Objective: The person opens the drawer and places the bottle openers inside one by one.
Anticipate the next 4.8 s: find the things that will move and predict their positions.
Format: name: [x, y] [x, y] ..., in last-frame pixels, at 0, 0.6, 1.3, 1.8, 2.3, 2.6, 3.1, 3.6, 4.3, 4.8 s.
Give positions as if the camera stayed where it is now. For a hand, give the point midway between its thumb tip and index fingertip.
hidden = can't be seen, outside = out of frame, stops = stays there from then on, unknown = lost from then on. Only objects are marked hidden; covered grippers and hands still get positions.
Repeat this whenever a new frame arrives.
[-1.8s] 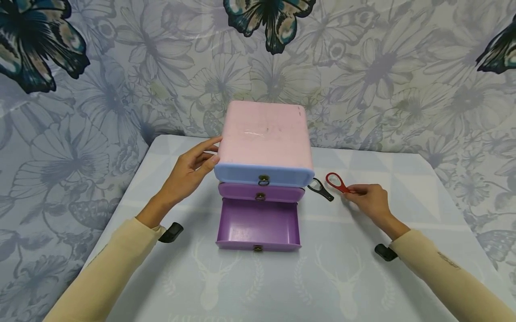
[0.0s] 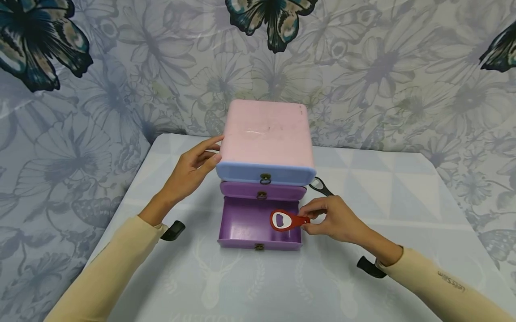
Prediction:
red bottle opener: [289, 221] [261, 225] [245, 231] stops
right hand: [302, 225] [273, 229] [256, 234] [251, 231] [265, 229] [277, 228] [303, 218] [326, 198] [329, 194] [329, 196]

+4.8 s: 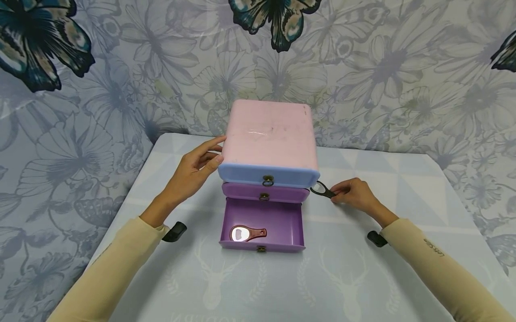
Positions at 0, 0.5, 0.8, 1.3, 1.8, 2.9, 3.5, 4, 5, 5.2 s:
black bottle opener: [323, 190] [323, 193] [324, 194] [324, 202] [320, 213] [288, 221] [275, 218] stops
right hand: [333, 197] [334, 200] [337, 200] [338, 207] [333, 217] [302, 226] [286, 224] [285, 223] [270, 267] [268, 272]

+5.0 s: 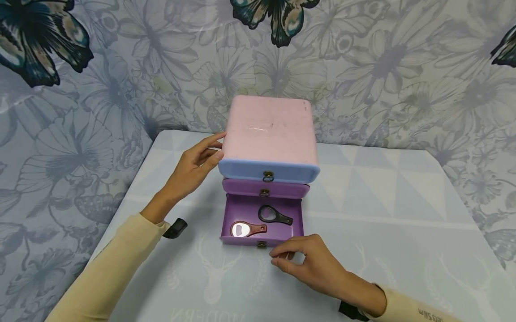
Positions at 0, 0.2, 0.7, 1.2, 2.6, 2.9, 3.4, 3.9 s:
purple drawer with ring pull: [262, 224] [262, 224] [262, 224] [263, 222] [262, 209] [260, 206] [264, 200] [262, 201]
right hand: [271, 262] [269, 267] [267, 260] [263, 259] [265, 228] [262, 223] [266, 214] [265, 214]

